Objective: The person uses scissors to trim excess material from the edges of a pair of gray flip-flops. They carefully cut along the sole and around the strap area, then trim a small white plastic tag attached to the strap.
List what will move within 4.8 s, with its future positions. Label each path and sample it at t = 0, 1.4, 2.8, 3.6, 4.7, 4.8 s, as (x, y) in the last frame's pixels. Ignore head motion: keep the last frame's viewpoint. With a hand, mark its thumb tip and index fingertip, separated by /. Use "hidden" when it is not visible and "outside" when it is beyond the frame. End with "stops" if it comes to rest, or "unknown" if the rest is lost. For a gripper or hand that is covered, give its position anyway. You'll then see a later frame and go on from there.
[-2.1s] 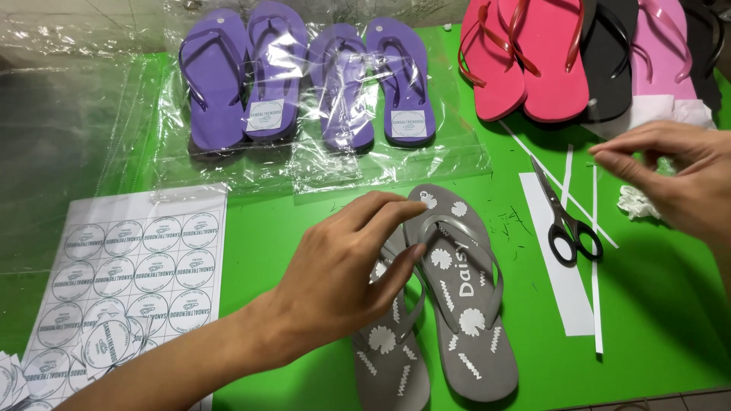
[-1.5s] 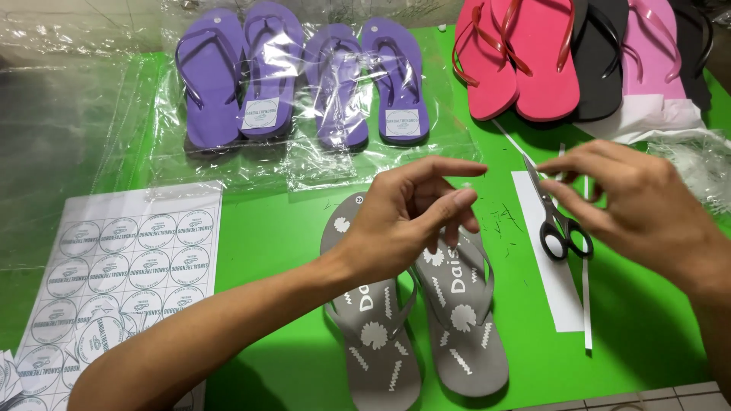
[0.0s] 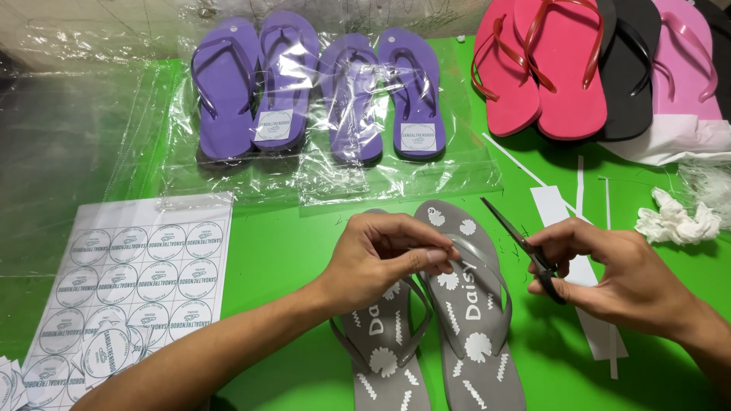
black-handled scissors: (530, 250) (508, 268) (512, 271) (516, 270) (522, 275) (525, 275)
thin white plastic tag string: hidden (444, 259) (392, 288) (387, 258) (399, 312) (401, 313)
left hand: (442, 259)/(452, 244) (440, 259)/(446, 251) (445, 267)/(452, 272) (445, 270)/(451, 276) stops
right hand: (544, 287)/(531, 248) (524, 309)/(527, 255) (535, 282)/(539, 249) (550, 273)/(544, 250) (545, 277)/(548, 252) (550, 278)/(553, 252)

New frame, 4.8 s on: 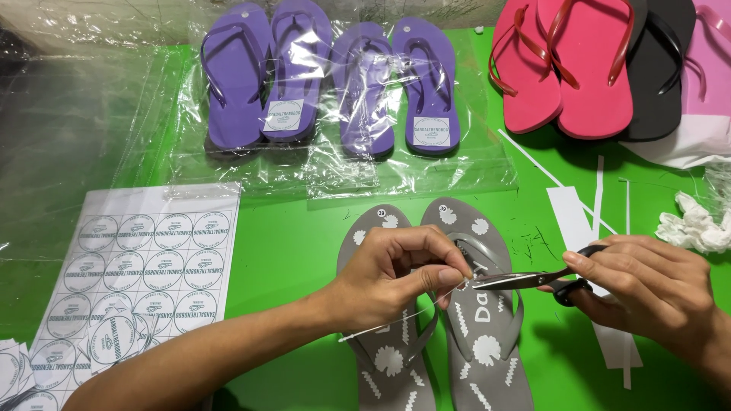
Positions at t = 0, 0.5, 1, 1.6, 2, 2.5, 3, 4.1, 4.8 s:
black-handled scissors: (539, 279) (538, 281) (543, 274) (542, 270) (539, 273) (544, 275) (539, 277) (539, 270) (538, 262)
thin white plastic tag string: (411, 315) (409, 317) (411, 315) (467, 274) (464, 281) (464, 282) (441, 326) (434, 300) (389, 269)
left hand: (459, 278)/(467, 277) (461, 282)/(470, 281) (460, 277)/(466, 277) (457, 278)/(466, 263) (457, 278)/(467, 263) (455, 282)/(464, 269) (453, 282)/(463, 274) (457, 277)/(468, 274) (449, 245)/(462, 262)
right hand: (566, 283)/(571, 256) (569, 281)/(568, 260) (572, 278)/(576, 256) (566, 277)/(575, 249) (567, 279)/(572, 255) (566, 276)/(574, 253) (565, 280)/(571, 252) (573, 274)/(574, 251) (564, 268)/(571, 248)

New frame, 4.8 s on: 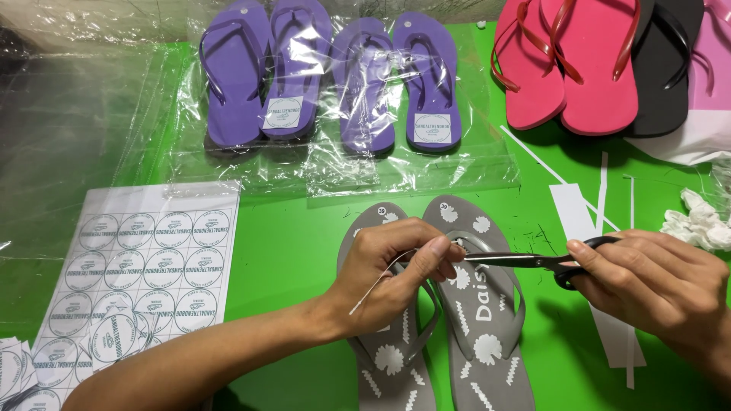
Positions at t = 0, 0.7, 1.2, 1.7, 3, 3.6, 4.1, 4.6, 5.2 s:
black-handled scissors: (539, 260) (510, 301) (508, 291) (511, 281) (528, 261) stops
thin white plastic tag string: (387, 268) (418, 335) (420, 330) (407, 285) (395, 284) (396, 287) (396, 295) (392, 289) (404, 257)
left hand: (448, 244)/(462, 260) (478, 311)/(474, 309) (484, 318)/(487, 305) (458, 269)/(459, 266) (449, 254)/(441, 253) (449, 257)/(438, 258) (448, 262)/(440, 258) (447, 259)/(448, 254) (444, 252)/(449, 251)
right hand: (566, 267)/(572, 246) (496, 327)/(511, 280) (496, 327)/(507, 285) (502, 325)/(514, 268) (560, 272)/(562, 244) (561, 272)/(558, 249) (562, 276)/(562, 255) (562, 273)/(564, 249) (557, 272)/(554, 254)

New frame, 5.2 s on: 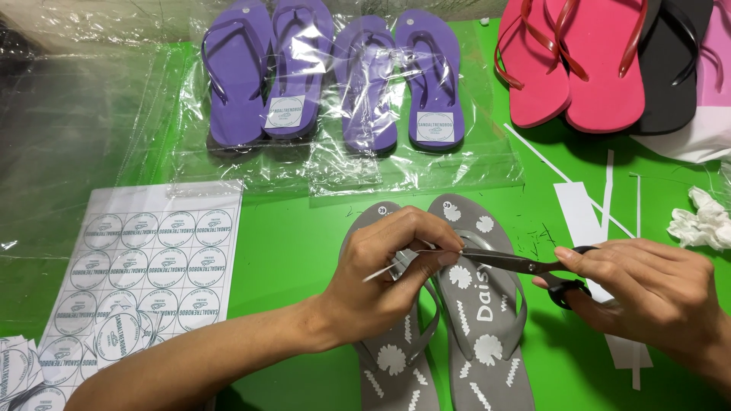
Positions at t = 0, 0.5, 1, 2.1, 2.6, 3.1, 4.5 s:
black-handled scissors: (532, 267) (531, 271) (533, 272) (535, 275) (539, 282) (541, 278) (540, 273)
thin white plastic tag string: (407, 258) (408, 265) (424, 253) (390, 287) (388, 266) (399, 250) (393, 287)
left hand: (447, 253)/(452, 252) (444, 249)/(453, 253) (446, 254)/(455, 252) (452, 263)/(458, 261) stops
right hand: (562, 273)/(559, 254) (566, 278)/(558, 256) (568, 281)/(561, 257) (563, 286)/(565, 260) (563, 292)/(570, 264) stops

